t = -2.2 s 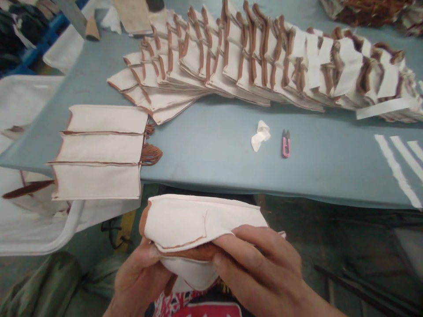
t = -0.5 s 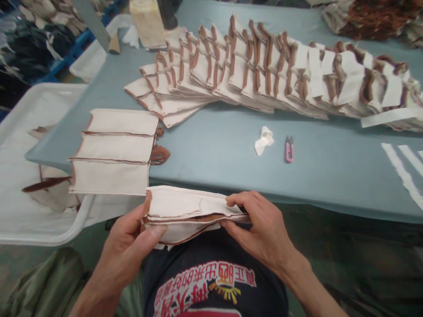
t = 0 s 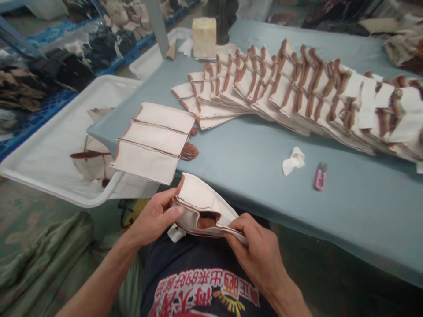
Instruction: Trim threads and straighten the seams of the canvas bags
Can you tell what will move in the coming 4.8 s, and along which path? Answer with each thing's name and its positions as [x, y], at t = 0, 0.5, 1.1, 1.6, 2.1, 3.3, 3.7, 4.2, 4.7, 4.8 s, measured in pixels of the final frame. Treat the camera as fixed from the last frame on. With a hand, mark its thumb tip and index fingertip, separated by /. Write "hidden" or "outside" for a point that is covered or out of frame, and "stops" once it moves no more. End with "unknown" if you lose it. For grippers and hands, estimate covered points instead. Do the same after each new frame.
cream canvas bag with brown lining: [204, 213] [201, 207] [211, 207] [235, 221] [226, 219] [235, 217] [211, 229] [212, 229] [214, 217] [219, 214]
right hand: [229, 228]/[231, 236] [222, 222]/[226, 227] [250, 209]/[242, 201] [270, 224]/[260, 216] [262, 239]/[256, 236] [265, 223]/[260, 217] [251, 239]/[251, 239] [250, 230]/[246, 214] [234, 222]/[231, 227] [234, 224]/[232, 229]

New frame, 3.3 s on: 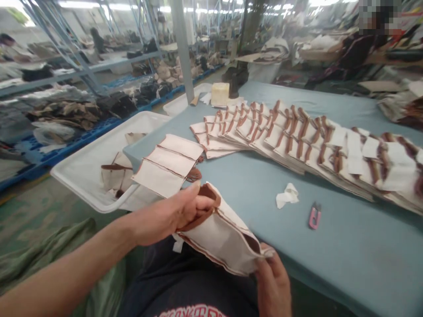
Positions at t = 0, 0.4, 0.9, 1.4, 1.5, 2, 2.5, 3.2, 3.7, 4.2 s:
cream canvas bag with brown lining: [221, 232] [201, 243] [201, 239] [204, 228] [208, 226] [201, 233] [205, 225] [205, 217] [208, 231] hidden
left hand: [210, 182]/[229, 228] [190, 250]/[183, 260] [188, 269]/[181, 278] [197, 231]/[201, 238] [198, 227]/[202, 236] [193, 236]/[195, 247] [207, 237]/[198, 245] [205, 228]/[206, 232] unknown
right hand: [254, 251]/[252, 246] [240, 268]/[240, 267] [235, 251]/[235, 236] [220, 237]/[216, 239] [220, 238]/[217, 242] [200, 233]/[210, 244] [208, 236]/[212, 249] [204, 233]/[210, 236] [210, 237]/[218, 240] [298, 187]/[299, 180]

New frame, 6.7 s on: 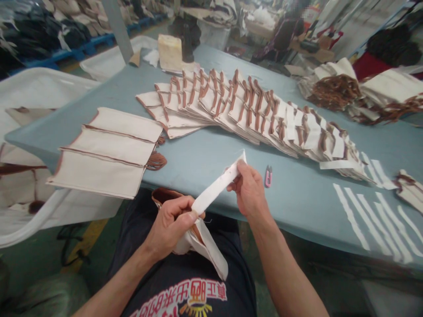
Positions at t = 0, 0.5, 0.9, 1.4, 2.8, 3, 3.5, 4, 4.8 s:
cream canvas bag with brown lining: [197, 238] [193, 248] [192, 247] [191, 243] [191, 265] [192, 266] [195, 274] [199, 276] [192, 273]
white fabric strip: [219, 185] [218, 182] [220, 181] [216, 189] [220, 218] [231, 228] [235, 245] [212, 251] [204, 244]
left hand: [199, 214]/[200, 221] [192, 221]/[201, 234] [183, 210]/[202, 225] [189, 215]/[187, 223] [195, 255]/[190, 259] [199, 256]/[183, 261] [204, 271]/[184, 273] [205, 266]/[183, 267] [189, 267]/[183, 265]
right hand: [237, 159]/[230, 174] [230, 154]/[225, 170] [239, 160]/[234, 177] [237, 174]/[232, 181] [270, 162]/[261, 188] [287, 175]/[273, 204] [257, 217]/[265, 228] [202, 231]/[191, 226] [195, 268]/[215, 251]

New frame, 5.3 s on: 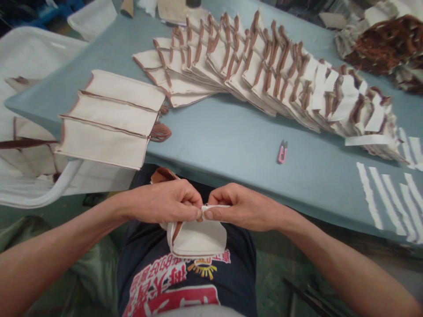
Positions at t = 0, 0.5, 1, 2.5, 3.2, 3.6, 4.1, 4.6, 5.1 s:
cream canvas bag with brown lining: [195, 231] [181, 206] [186, 207] [174, 209] [181, 208] [182, 207] [184, 197] [183, 199] [181, 200]
white fabric strip: [213, 209] [205, 208] [184, 215] [187, 205] [197, 196] [196, 194] [199, 194] [198, 194] [195, 195]
left hand: [197, 216]/[191, 224] [170, 162]/[172, 189] [159, 188]/[166, 214] [186, 185]/[183, 208] [185, 188]/[180, 210] [186, 185]/[181, 208] [192, 197]/[195, 203] [192, 197]/[195, 201] [189, 200]/[194, 201]
right hand: [197, 217]/[219, 221] [204, 206]/[210, 220] [182, 215]/[185, 225] [186, 203]/[189, 206] [195, 191]/[199, 198] [198, 190]/[199, 194] [199, 191]/[200, 195] [198, 190]/[199, 196] [195, 191]/[198, 196]

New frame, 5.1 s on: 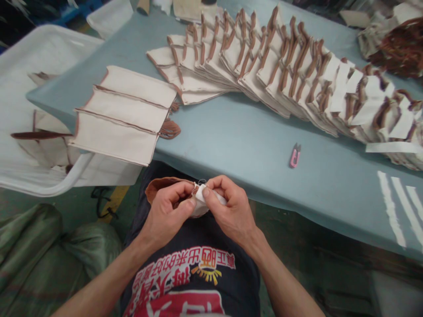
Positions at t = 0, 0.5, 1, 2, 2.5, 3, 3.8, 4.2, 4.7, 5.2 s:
cream canvas bag with brown lining: [188, 199] [188, 199] [186, 194] [187, 197] [192, 198] [199, 222] [194, 224] [193, 225] [198, 227] [198, 228]
white fabric strip: [203, 195] [203, 194] [204, 194] [204, 215] [209, 217] [205, 236] [187, 219] [179, 225] [185, 232] [195, 238]
left hand: [197, 199]/[201, 201] [198, 197]/[200, 202] [197, 198]/[199, 204] [190, 205]/[191, 214] [193, 197]/[193, 206] [191, 204]/[194, 214] [176, 194]/[192, 195] [171, 195]/[188, 197] [173, 207]/[196, 212] [186, 214]/[207, 213]
right hand: [203, 190]/[205, 196] [202, 191]/[205, 195] [204, 193]/[207, 197] [202, 196]/[204, 197] [210, 186]/[202, 185] [193, 206]/[187, 175] [196, 198]/[211, 200] [193, 200]/[199, 204] [207, 210]/[202, 217] [196, 210]/[209, 217]

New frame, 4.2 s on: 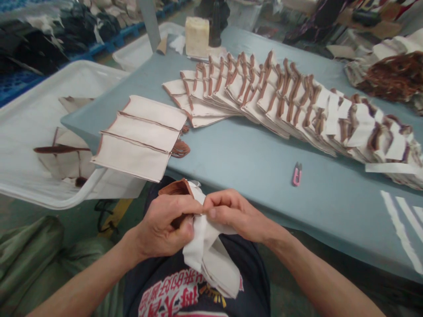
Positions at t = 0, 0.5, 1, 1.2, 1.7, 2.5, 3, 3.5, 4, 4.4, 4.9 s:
cream canvas bag with brown lining: [208, 242] [213, 245] [213, 245] [204, 240] [204, 241] [205, 249] [210, 251] [213, 247] [228, 222] [209, 219] [206, 204]
white fabric strip: [196, 242] [202, 249] [209, 255] [213, 259] [209, 259] [223, 273] [222, 278] [223, 263] [262, 218] [249, 185] [236, 186]
left hand: [187, 212]/[204, 215] [190, 225]/[212, 230] [200, 231]/[220, 231] [198, 221]/[215, 222] [211, 224]/[194, 237] [219, 237]/[198, 251] [218, 236]/[196, 249] [216, 226]/[198, 234] [231, 172]/[206, 191] [218, 170]/[195, 188] [206, 160]/[201, 173]
right hand: [208, 218]/[212, 222] [220, 228]/[216, 235] [211, 227]/[221, 234] [220, 232]/[227, 241] [216, 229]/[220, 244] [229, 238]/[224, 252] [216, 246]/[237, 247] [228, 221]/[227, 233] [277, 154]/[245, 150] [250, 184]/[237, 183] [246, 186]/[240, 183]

